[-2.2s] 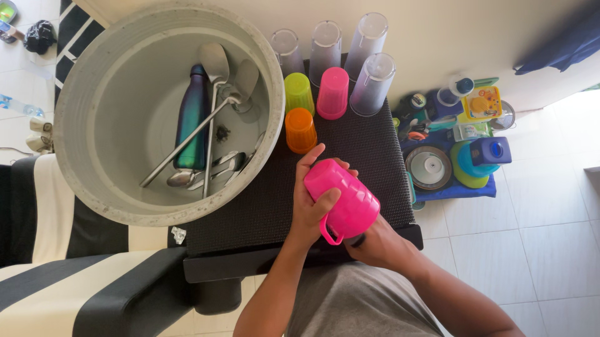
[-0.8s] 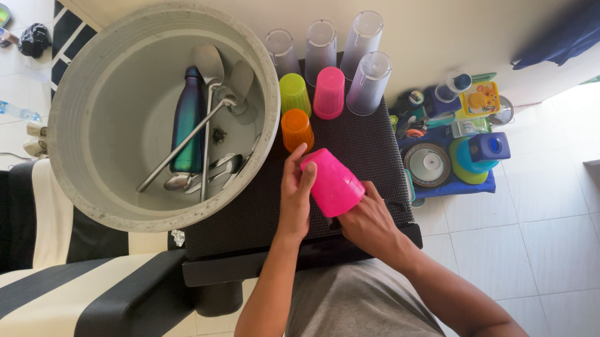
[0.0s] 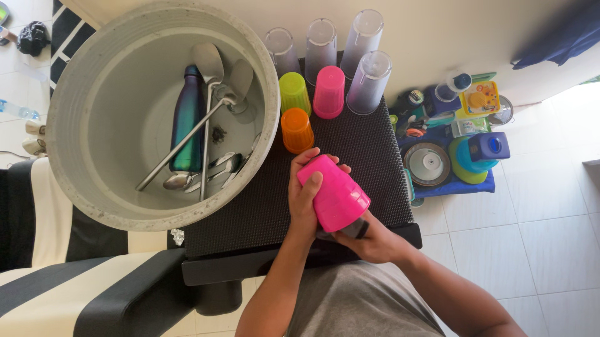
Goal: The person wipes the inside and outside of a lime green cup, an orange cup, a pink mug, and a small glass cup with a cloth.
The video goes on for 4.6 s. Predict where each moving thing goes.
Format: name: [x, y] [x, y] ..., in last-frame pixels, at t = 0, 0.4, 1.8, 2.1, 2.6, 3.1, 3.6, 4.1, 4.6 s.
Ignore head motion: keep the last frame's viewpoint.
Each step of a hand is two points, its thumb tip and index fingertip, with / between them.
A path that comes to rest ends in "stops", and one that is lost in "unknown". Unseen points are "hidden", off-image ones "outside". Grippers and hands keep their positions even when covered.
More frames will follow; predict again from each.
pink mug with handle: [334, 194] [332, 191] [332, 192] [330, 200] [344, 179] [334, 185] [337, 193] stops
gray cloth: [349, 230] [330, 230] [333, 233] [338, 240] [345, 220] [334, 225] [353, 231] [333, 231] [345, 233]
left hand: [318, 174]/[317, 152] [324, 171]/[313, 155] [325, 176]/[313, 157] [314, 188]/[311, 156] [313, 176]/[308, 146] [304, 170]/[317, 154] [322, 179]/[318, 149] [330, 171]/[317, 149] [321, 177]/[314, 147]
right hand: [335, 235]/[329, 212] [338, 224]/[330, 212] [343, 235]/[330, 218] [335, 243]/[325, 226] [358, 221]/[346, 204] [345, 221]/[335, 210] [350, 234]/[337, 211] [345, 226]/[335, 213] [339, 236]/[328, 219]

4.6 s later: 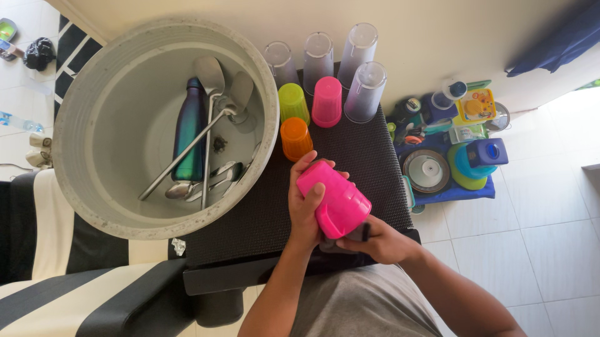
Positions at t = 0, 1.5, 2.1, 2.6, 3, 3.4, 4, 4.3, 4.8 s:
pink mug with handle: [334, 199] [338, 183] [336, 198] [329, 195] [327, 195] [313, 184] [334, 199] [331, 196] [319, 188]
gray cloth: [345, 240] [379, 196] [384, 193] [355, 197] [346, 203] [329, 233] [362, 192] [359, 195] [334, 236]
left hand: [321, 184]/[314, 156] [313, 187]/[317, 170] [342, 210]/[306, 161] [325, 203]/[306, 159] [322, 198]/[304, 161] [295, 187]/[284, 152] [316, 196]/[314, 163] [305, 192]/[310, 162] [273, 181]/[293, 154]
right hand: [339, 243]/[329, 226] [370, 198]/[376, 188] [371, 197]/[382, 174] [352, 210]/[348, 176] [340, 224]/[332, 192] [328, 250]/[321, 225] [359, 197]/[357, 171] [353, 201]/[353, 179] [329, 251]/[328, 224]

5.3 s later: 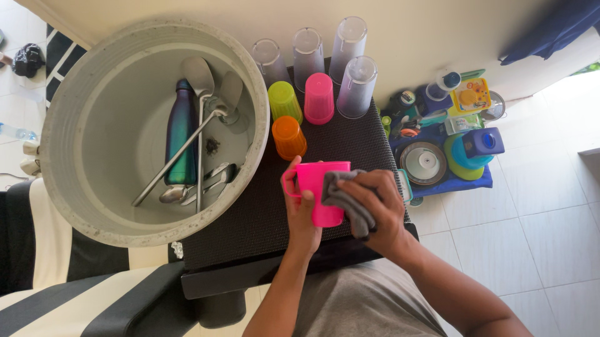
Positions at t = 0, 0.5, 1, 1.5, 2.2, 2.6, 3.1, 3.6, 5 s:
pink mug with handle: [322, 193] [324, 193] [309, 180] [320, 185] [316, 187] [307, 180] [320, 190] [323, 186] [331, 190]
gray cloth: [348, 199] [356, 186] [325, 226] [339, 207] [340, 197] [320, 228] [349, 192] [355, 181] [360, 184]
left hand: [299, 193]/[298, 162] [315, 187]/[305, 163] [288, 178]/[288, 166] [295, 180]/[294, 173] [287, 178]/[296, 165] [278, 179]/[293, 159] [306, 183]/[309, 167] [310, 181]/[314, 159] [315, 185]/[323, 165]
right hand: [342, 203]/[342, 180] [350, 192]/[349, 166] [327, 247]/[318, 215] [331, 217]/[334, 191] [336, 204]/[333, 181] [317, 246]/[313, 220] [344, 194]/[344, 172] [350, 188]/[350, 165] [355, 190]/[357, 165]

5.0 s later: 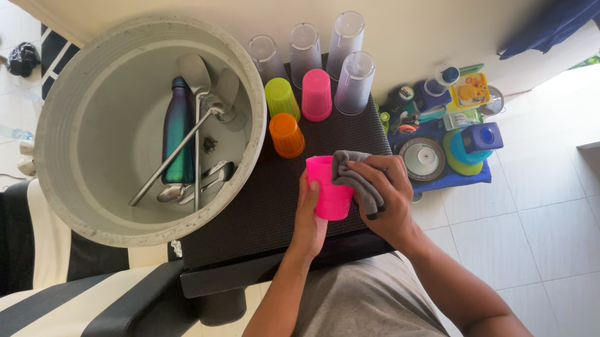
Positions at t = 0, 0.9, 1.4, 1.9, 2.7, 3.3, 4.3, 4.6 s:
pink mug with handle: [329, 187] [325, 187] [327, 191] [307, 178] [323, 186] [305, 176] [294, 175] [302, 180]
gray cloth: [357, 181] [349, 195] [355, 187] [322, 231] [351, 187] [338, 213] [341, 211] [359, 186]
left hand: [312, 182]/[321, 162] [299, 180]/[315, 167] [305, 184]/[320, 172] [285, 174]/[290, 159] [304, 183]/[304, 166] [285, 182]/[284, 161] [279, 190]/[267, 162] [284, 196]/[277, 165]
right hand: [352, 187]/[354, 161] [348, 199]/[345, 176] [349, 195]/[350, 171] [319, 246]/[317, 219] [349, 193]/[349, 168] [331, 216]/[335, 196] [332, 207]/[330, 195] [364, 178]/[354, 168]

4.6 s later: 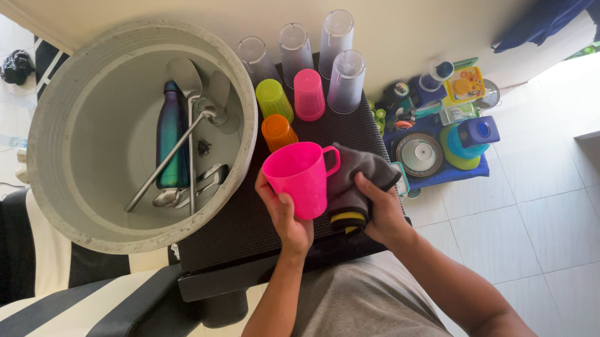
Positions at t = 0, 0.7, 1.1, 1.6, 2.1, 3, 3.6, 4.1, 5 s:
pink mug with handle: [298, 180] [329, 187] [327, 195] [332, 188] [320, 187] [326, 143] [322, 135] [319, 132] [310, 136]
gray cloth: [356, 184] [378, 185] [378, 193] [387, 182] [378, 191] [360, 181] [346, 167] [343, 165] [309, 194]
left hand: [280, 197]/[273, 165] [320, 205]/[300, 161] [315, 202]/[307, 164] [319, 196]/[310, 167] [311, 191]/[295, 175] [300, 176]/[309, 153] [302, 158]/[305, 140] [305, 156]/[304, 139] [206, 224]/[216, 210]
right hand: [361, 175]/[351, 166] [358, 186]/[360, 167] [355, 202]/[359, 195] [378, 172]/[371, 161] [358, 189]/[368, 177] [342, 183]/[348, 138] [335, 166]/[339, 134] [331, 162]/[333, 133] [322, 184]/[316, 172]

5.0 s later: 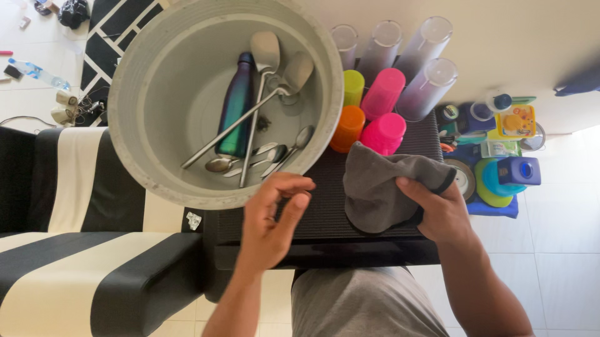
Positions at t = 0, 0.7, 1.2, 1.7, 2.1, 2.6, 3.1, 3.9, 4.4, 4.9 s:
gray cloth: [386, 188] [352, 197] [361, 213] [364, 208] [377, 195] [395, 209] [389, 214] [389, 239] [373, 217] [390, 244]
small clear glass cup: [289, 99] hidden hidden [269, 100] [309, 157] [364, 184] [374, 189] [380, 197] [369, 181] [382, 197]
left hand: [304, 197]/[308, 186] [280, 115]/[283, 114] [288, 106]/[285, 105] [259, 110]/[270, 96] [298, 187]/[298, 133] [359, 204]/[362, 146] [356, 184]/[367, 146] [364, 190]/[376, 158] [361, 169]/[360, 151] [363, 187]/[375, 159]
right hand: [404, 180]/[398, 168] [369, 191]/[367, 177] [379, 211]/[377, 198] [383, 206]/[380, 190] [404, 194]/[393, 174] [418, 212]/[399, 187] [383, 238]/[377, 195] [375, 234]/[371, 193] [380, 230]/[359, 184] [386, 234]/[370, 200]

